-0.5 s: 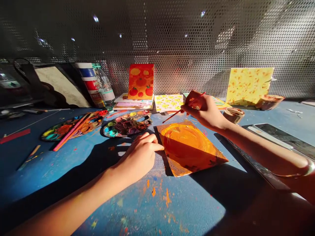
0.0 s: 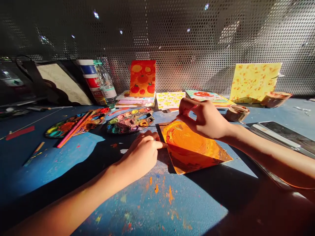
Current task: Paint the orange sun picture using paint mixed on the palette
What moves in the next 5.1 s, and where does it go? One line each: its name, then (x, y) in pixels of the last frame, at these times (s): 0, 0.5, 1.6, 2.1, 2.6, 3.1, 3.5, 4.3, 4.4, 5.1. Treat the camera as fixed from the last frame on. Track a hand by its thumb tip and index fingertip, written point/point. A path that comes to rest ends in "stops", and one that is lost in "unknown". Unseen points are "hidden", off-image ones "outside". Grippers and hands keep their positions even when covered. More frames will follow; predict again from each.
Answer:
thin red paintbrush: (181, 117) (184, 118) (244, 120) (272, 113) outside (260, 125) (256, 128) (256, 125) (257, 119) (263, 127)
left hand: (152, 147)/(166, 148) (152, 148)/(168, 149) (151, 145)/(164, 150) (152, 141)/(167, 149) (141, 132)/(154, 133) (152, 140)/(162, 145) (152, 140)/(162, 147) (151, 142)/(158, 150) (151, 142)/(159, 149) unknown
right hand: (180, 117)/(185, 123) (180, 120)/(184, 124) (244, 107)/(245, 116) (277, 105)/(279, 110) outside (269, 111)/(257, 124) (264, 113)/(257, 123) (258, 119)/(248, 127) (259, 119)/(249, 128) (265, 119)/(254, 119)

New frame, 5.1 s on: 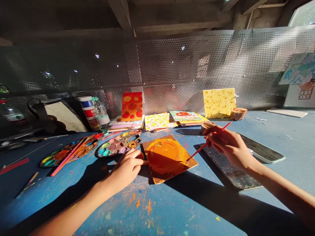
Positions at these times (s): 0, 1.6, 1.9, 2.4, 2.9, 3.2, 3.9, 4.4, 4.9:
thin red paintbrush: (209, 142) (203, 134) (171, 136) (127, 138) (124, 136) (132, 129) (203, 138) (212, 147) (201, 136)
right hand: (206, 137)/(205, 136) (206, 132)/(206, 136) (174, 139)/(173, 139) (124, 139)/(127, 142) (117, 137)/(126, 140) (131, 122)/(137, 128) (200, 142)/(200, 140) (211, 147)/(210, 145) (213, 139)/(207, 138)

